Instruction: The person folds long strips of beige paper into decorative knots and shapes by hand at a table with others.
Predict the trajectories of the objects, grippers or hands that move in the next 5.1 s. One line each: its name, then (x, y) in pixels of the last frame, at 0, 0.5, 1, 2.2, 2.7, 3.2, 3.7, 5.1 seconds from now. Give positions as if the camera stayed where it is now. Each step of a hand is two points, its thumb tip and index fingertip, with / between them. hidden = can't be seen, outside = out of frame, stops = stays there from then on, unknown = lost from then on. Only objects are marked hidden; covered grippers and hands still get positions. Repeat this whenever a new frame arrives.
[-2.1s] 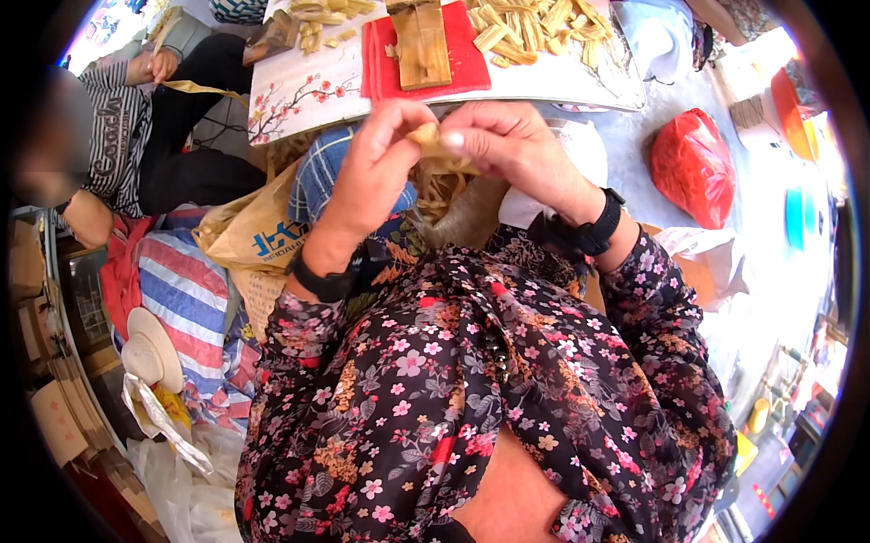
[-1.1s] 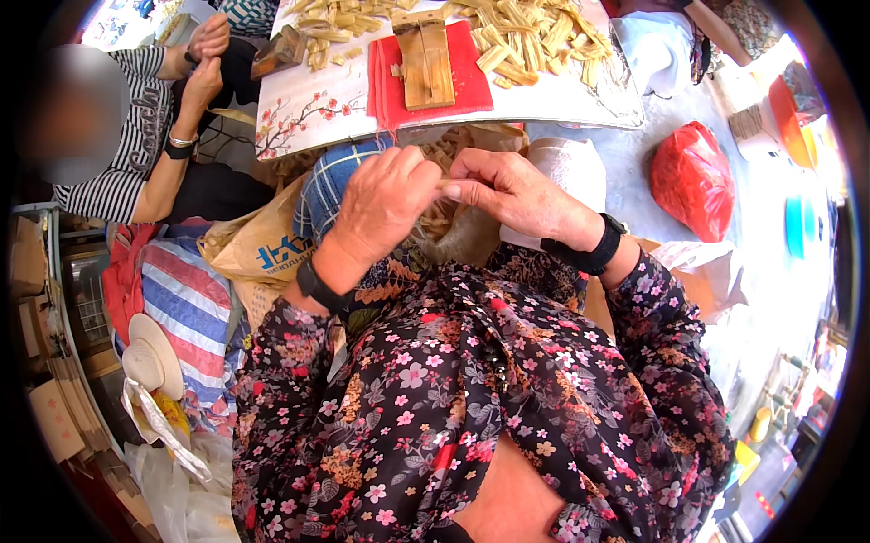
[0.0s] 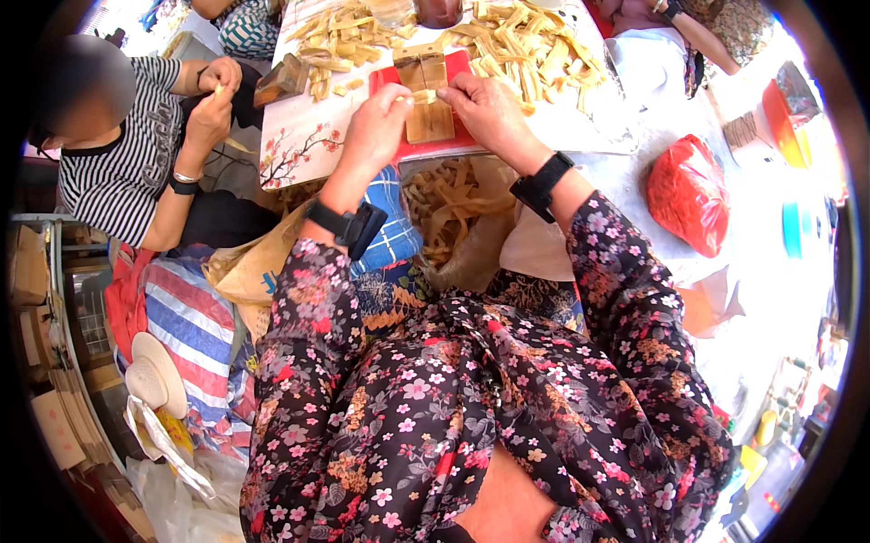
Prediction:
long beige paper strip: (424, 96) (411, 174) (436, 176) (443, 167) (451, 215) (429, 131) (431, 99) (426, 178)
left hand: (407, 101)/(406, 95) (419, 180)/(444, 185) (434, 196)/(444, 191) (403, 162)/(406, 152) (439, 215)/(433, 211) (410, 138)/(413, 133) (407, 107)/(407, 102) (420, 178)/(427, 164)
right hand: (443, 95)/(454, 103) (429, 180)/(429, 164) (436, 163)/(435, 170) (481, 157)/(474, 173) (458, 217)/(468, 217) (453, 129)/(460, 136) (449, 98)/(460, 106) (437, 184)/(438, 190)

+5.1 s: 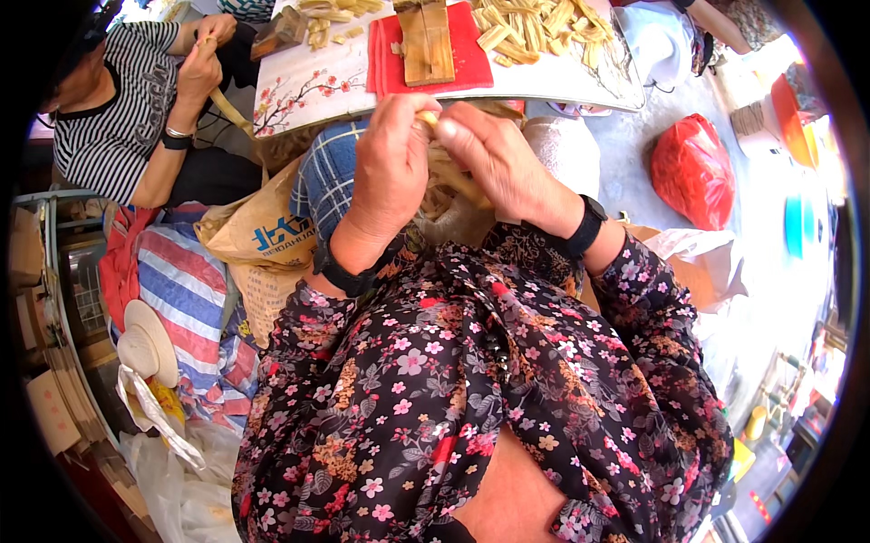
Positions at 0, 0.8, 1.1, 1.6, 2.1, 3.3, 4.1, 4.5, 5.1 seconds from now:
long beige paper strip: (430, 122) (460, 112) (455, 110) (426, 126) (436, 50) (426, 149) (451, 149) (434, 134) (452, 104)
left hand: (422, 122)/(432, 106) (425, 118)/(426, 106) (432, 131)/(437, 100) (408, 112)/(409, 102) (408, 52)/(418, 47) (434, 120)/(449, 128) (428, 128)/(442, 94) (430, 138)/(440, 110) (448, 122)/(448, 109)
right hand: (442, 127)/(442, 135) (515, 73)/(495, 101) (477, 104)/(480, 108) (436, 139)/(450, 157) (465, 47)/(470, 59) (445, 153)/(432, 147) (452, 109)/(436, 117) (459, 153)/(466, 135) (481, 117)/(467, 114)

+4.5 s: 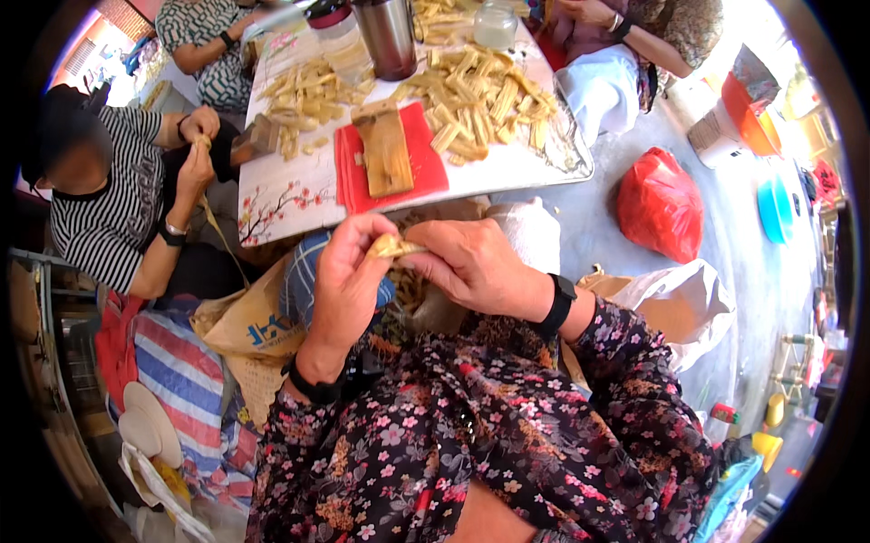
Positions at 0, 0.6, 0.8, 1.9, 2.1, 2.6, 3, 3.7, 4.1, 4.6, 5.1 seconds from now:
long beige paper strip: (390, 248) (401, 221) (422, 225) (384, 170) (387, 160) (413, 158) (378, 259) (379, 255) (392, 239) (390, 233) (386, 215)
left hand: (388, 250)/(392, 226) (400, 237)/(399, 224) (395, 231)/(392, 226) (368, 175)/(376, 170) (366, 164)/(372, 165) (363, 191)/(357, 182) (371, 236)/(398, 237) (365, 244)/(375, 219) (380, 248)/(383, 234) (397, 250)/(387, 234) (354, 233)/(346, 206)
right hand: (412, 262)/(416, 245) (424, 231)/(414, 228) (449, 186)/(440, 207) (408, 166)/(419, 172) (406, 155)/(416, 164) (419, 162)/(427, 159) (388, 293)/(375, 280) (382, 251)/(392, 244) (404, 251)/(400, 233) (409, 244)/(413, 242) (438, 185)/(434, 207)

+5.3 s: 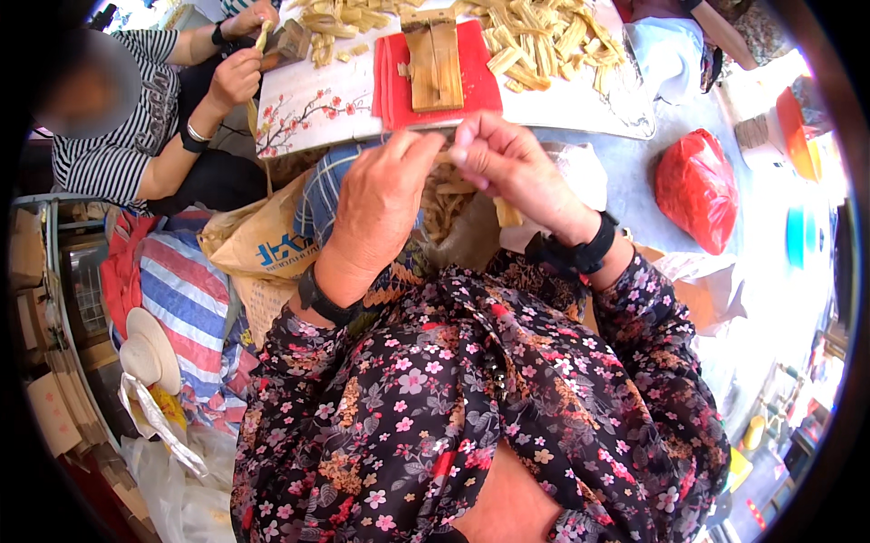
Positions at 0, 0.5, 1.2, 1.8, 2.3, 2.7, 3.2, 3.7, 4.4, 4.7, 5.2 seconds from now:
long beige paper strip: (449, 157) (425, 97) (512, 157) (423, 160) (421, 162) (427, 153) (437, 140) (463, 110) (411, 161) (424, 87) (439, 66)
left hand: (420, 162)/(434, 134) (410, 103)/(415, 94) (405, 95)/(397, 94) (422, 158)/(443, 160) (406, 150)/(415, 124) (415, 160)/(426, 143) (442, 158)/(432, 150) (396, 165)/(348, 102) (395, 143)/(394, 131) (411, 96)/(418, 88) (416, 67)/(411, 68)
right hand: (459, 148)/(465, 153) (449, 99)/(455, 111) (469, 77)/(477, 87) (433, 173)/(428, 172) (428, 135)/(419, 150) (442, 157)/(428, 153) (458, 143)/(439, 156) (504, 93)/(498, 120) (426, 178)/(441, 196) (457, 94)/(461, 115) (456, 60)/(468, 75)

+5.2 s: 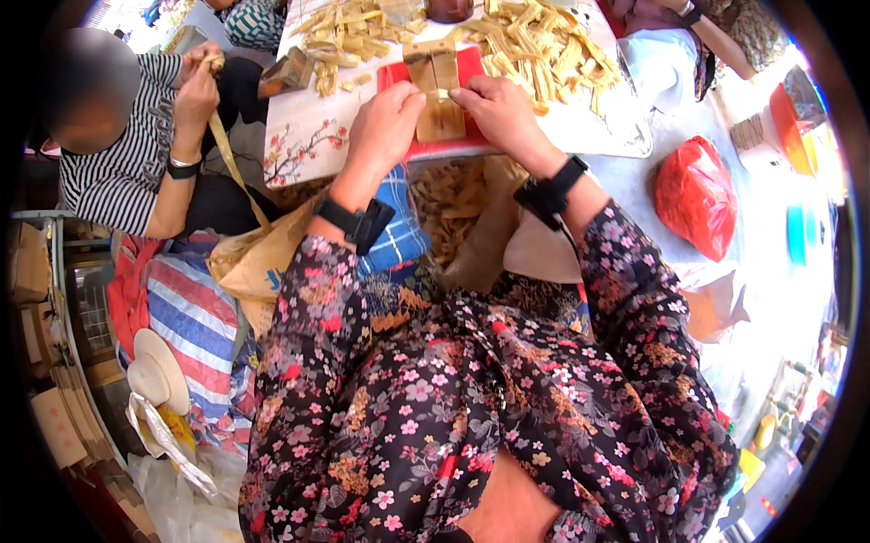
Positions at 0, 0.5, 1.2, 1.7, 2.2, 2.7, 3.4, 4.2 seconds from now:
long beige paper strip: (440, 94) (414, 198) (428, 209) (430, 181) (445, 176) (437, 187) (426, 201) (436, 87)
left hand: (418, 96)/(413, 97) (430, 193)/(459, 201) (410, 197)/(427, 170) (421, 182)/(431, 167) (419, 176)/(423, 165) (461, 244)/(448, 205) (398, 209)/(391, 198) (416, 94)/(420, 90)
right hand: (456, 89)/(468, 102) (433, 210)/(428, 189) (439, 172)/(438, 191) (453, 192)/(442, 176) (478, 160)/(463, 175) (448, 217)/(451, 221) (455, 209)/(459, 214) (453, 88)/(463, 99)

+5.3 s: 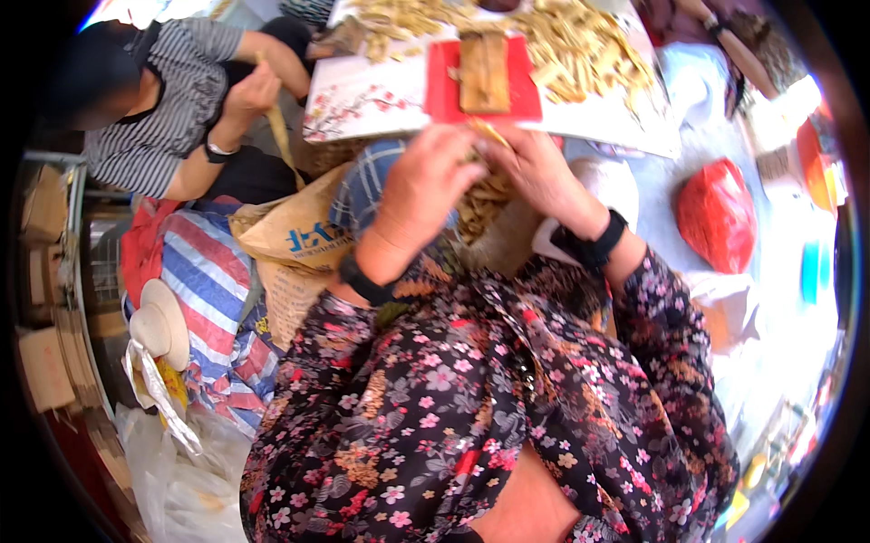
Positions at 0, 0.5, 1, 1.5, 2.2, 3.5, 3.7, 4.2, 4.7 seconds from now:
long beige paper strip: (487, 134) (497, 136) (526, 151) (470, 147) (488, 166) (493, 140) (497, 151) (490, 170) (462, 144)
left hand: (477, 162)/(474, 145) (471, 167)/(479, 153) (478, 187)/(490, 159) (475, 171)/(473, 151) (489, 195)/(500, 199) (472, 151)/(483, 145) (466, 142)/(472, 135) (474, 170)/(489, 141) (444, 129)/(444, 124)
right hand: (487, 146)/(475, 135) (482, 155)/(468, 162) (508, 161)/(505, 190) (497, 161)/(497, 145) (487, 146)/(492, 154) (507, 155)/(490, 150) (538, 124)/(508, 143) (491, 151)/(494, 162) (480, 154)/(491, 170)

